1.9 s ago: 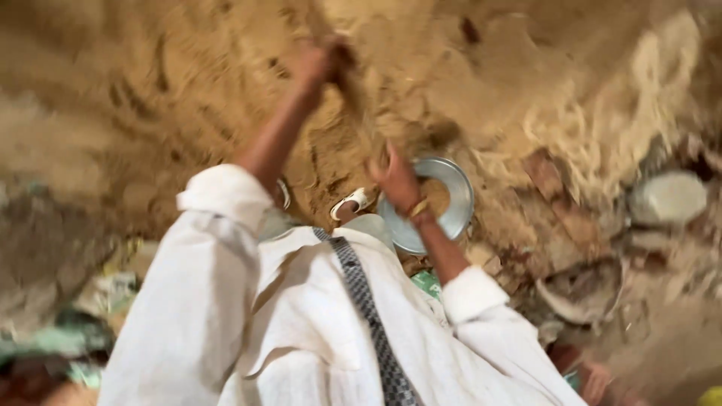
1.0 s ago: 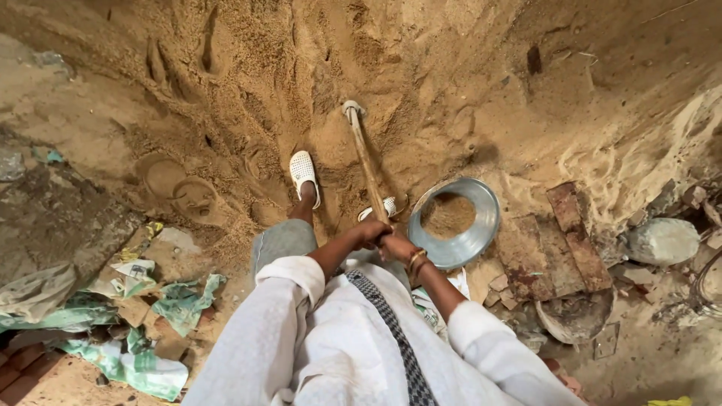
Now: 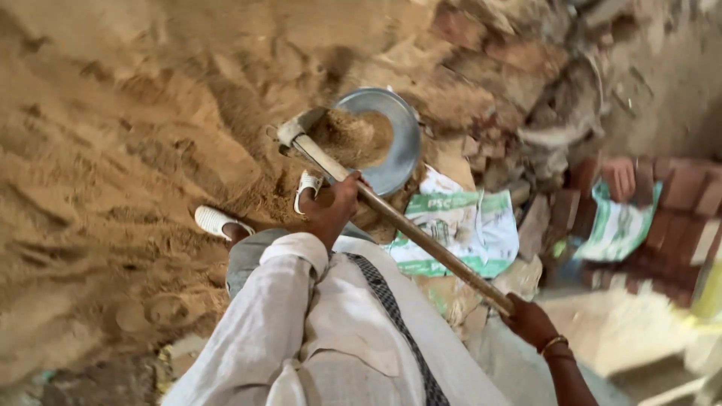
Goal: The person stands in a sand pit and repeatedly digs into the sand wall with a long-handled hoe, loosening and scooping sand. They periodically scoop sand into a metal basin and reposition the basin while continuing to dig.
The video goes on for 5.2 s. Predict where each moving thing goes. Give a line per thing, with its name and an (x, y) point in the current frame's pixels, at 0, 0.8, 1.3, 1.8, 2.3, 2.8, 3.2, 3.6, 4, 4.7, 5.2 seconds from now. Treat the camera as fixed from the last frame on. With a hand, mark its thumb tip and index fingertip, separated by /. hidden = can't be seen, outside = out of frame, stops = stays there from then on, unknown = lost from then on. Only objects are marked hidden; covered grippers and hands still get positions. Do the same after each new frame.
long wooden-handled hoe: (367, 195) (219, 227) (170, 251) (109, 279) outside outside hidden outside outside outside outside
left hand: (358, 172)/(359, 175) (173, 213)/(178, 217) (140, 261)/(143, 265) (92, 269)/(94, 273) outside outside unknown
right hand: (497, 315)/(502, 303) (406, 191)/(398, 180) (266, 138)/(254, 132) (229, 182)/(215, 172) (144, 99)/(133, 76) (129, 71)/(125, 45) outside outside outside outside (98, 46)/(113, 59)

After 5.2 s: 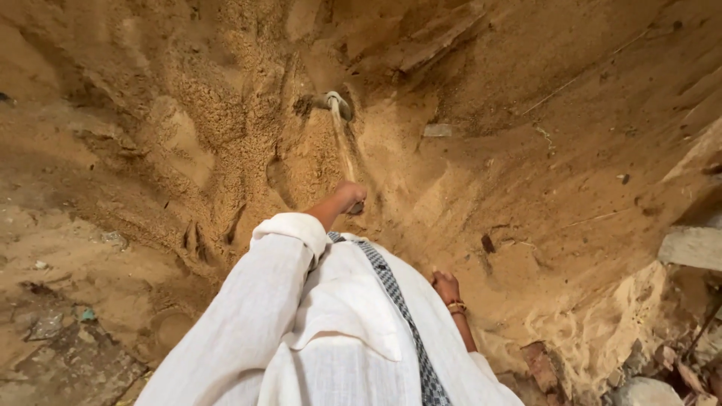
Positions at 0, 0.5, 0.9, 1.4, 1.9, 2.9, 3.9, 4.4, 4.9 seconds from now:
long wooden-handled hoe: (343, 147) (352, 196) (350, 221) (363, 216) (390, 237) (292, 153) (400, 293) (498, 259) (513, 180)
left hand: (353, 195)/(349, 198) (326, 258)/(319, 257) (325, 283)/(310, 275) (345, 252)/(344, 258) (393, 256)/(394, 263) (104, 128)/(117, 123) (279, 324)/(281, 307) (380, 310)/(374, 293) (456, 258)/(452, 261)
right hand: (433, 272)/(432, 280) (440, 299)/(438, 309) (440, 322)/(441, 327) (457, 300)/(457, 305) (431, 257)/(422, 256) (368, 152)/(368, 156) (443, 273)/(444, 281) (532, 230)/(530, 238) (462, 228)/(462, 235)

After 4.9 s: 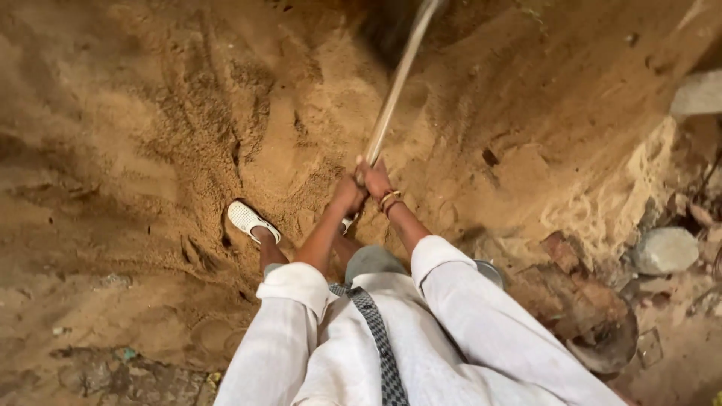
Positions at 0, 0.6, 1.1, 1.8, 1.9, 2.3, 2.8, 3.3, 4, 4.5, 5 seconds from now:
long wooden-handled hoe: (398, 81) (338, 176) (338, 195) (371, 228) (378, 227) (357, 210) (97, 210) (244, 225) (359, 232) (440, 104) (336, 165)
left hand: (367, 186)/(366, 189) (328, 250)/(323, 253) (342, 232)/(338, 238) (288, 250)/(287, 241) (303, 247)/(300, 239) (261, 250)/(253, 226) outside (103, 336)/(105, 321) (236, 302)/(233, 297) (382, 208)/(372, 192) (327, 246)/(325, 251)
right hand: (359, 155)/(362, 161) (313, 220)/(314, 227) (341, 173)/(332, 183) (418, 205)/(419, 211) (427, 205)/(431, 211) (424, 184)/(427, 188) (162, 136)/(165, 140) (303, 164)/(306, 166) (401, 190)/(402, 197) (409, 111)/(412, 120) (317, 227)/(321, 227)

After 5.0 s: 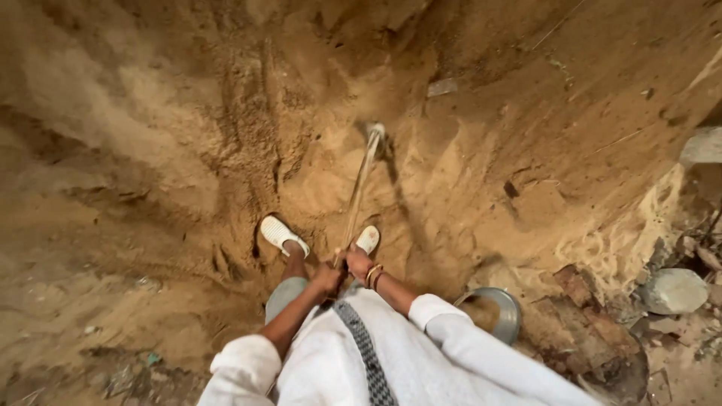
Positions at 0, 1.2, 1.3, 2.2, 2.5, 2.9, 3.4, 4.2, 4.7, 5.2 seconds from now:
long wooden-handled hoe: (360, 189) (381, 221) (388, 225) (97, 192) (122, 212) (338, 249) (410, 220) (387, 204) (354, 214) (377, 211)
left hand: (347, 269)/(345, 273) (373, 268)/(368, 274) (375, 274)/(368, 283) outside outside (167, 326)/(170, 317) (278, 317)/(275, 307) (376, 282)/(372, 291) (360, 278)/(360, 283) (381, 246)/(380, 250)
right hand: (338, 249)/(342, 249) (396, 189)/(389, 193) (413, 190)/(405, 196) (231, 129)/(230, 137) (212, 141)/(218, 145) (389, 205)/(395, 212) (460, 170)/(457, 181) (362, 262)/(359, 265) (335, 255)/(339, 267) (380, 185)/(376, 191)

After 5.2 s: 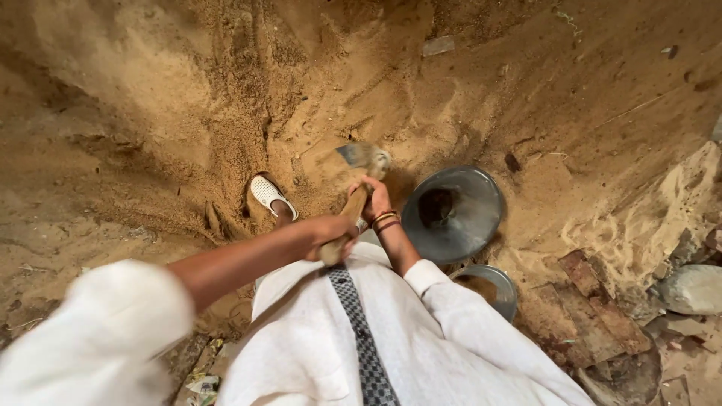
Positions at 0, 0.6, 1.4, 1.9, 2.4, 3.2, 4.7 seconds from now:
long wooden-handled hoe: (358, 201) (336, 192) (178, 198) (233, 250) (232, 145) (311, 223) (348, 187)
dark grey metal basin: (453, 214) (453, 214) (453, 214) (453, 214) (453, 214) (453, 214) (475, 205)
left hand: (356, 234)/(355, 238) (178, 239)/(195, 228) (39, 340)/(47, 332) outside/(116, 404) (257, 305)/(248, 287) (344, 267)/(345, 270) (334, 218)/(329, 219)
right hand: (365, 175)/(361, 181) (413, 155)/(417, 163) (196, 149)/(203, 152) (278, 165)/(286, 168) (213, 127)/(219, 124) (388, 237)/(387, 237) (459, 239)/(457, 238)

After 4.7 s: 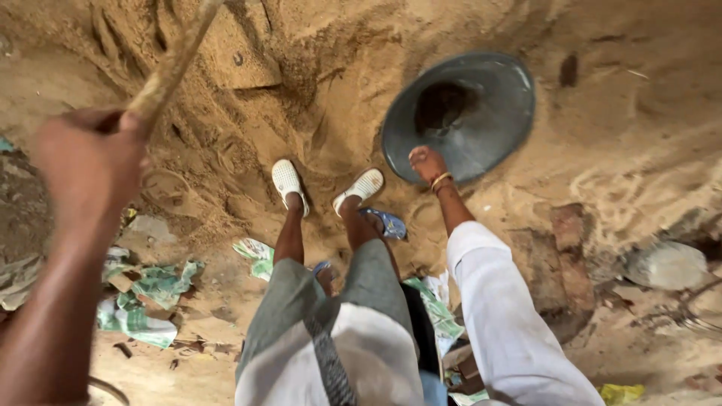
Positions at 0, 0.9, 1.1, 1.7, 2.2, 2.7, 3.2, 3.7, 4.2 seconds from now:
long wooden-handled hoe: (192, 39) (207, 38) (203, 54) (97, 106) (52, 133) (107, 107) (150, 134) (155, 115) (138, 106)
dark grey metal basin: (458, 118) (445, 163) (425, 194) (374, 236) (427, 269) (421, 228) stops
left hand: (134, 122)/(130, 117) (165, 104)/(152, 106) (180, 93)/(172, 112) (76, 153)/(35, 133) (25, 142)/outside (83, 152)/(43, 143) (139, 184)/(128, 150) (172, 135)/(160, 147) (189, 166)/(190, 161)
right hand: (414, 156)/(411, 153) (426, 195)/(428, 197) (444, 229)/(445, 226) (412, 273)/(419, 265) (433, 302)/(438, 290) (343, 240)/(341, 230) (403, 247)/(403, 239) (391, 240)/(390, 228) (172, 211)/(185, 217)

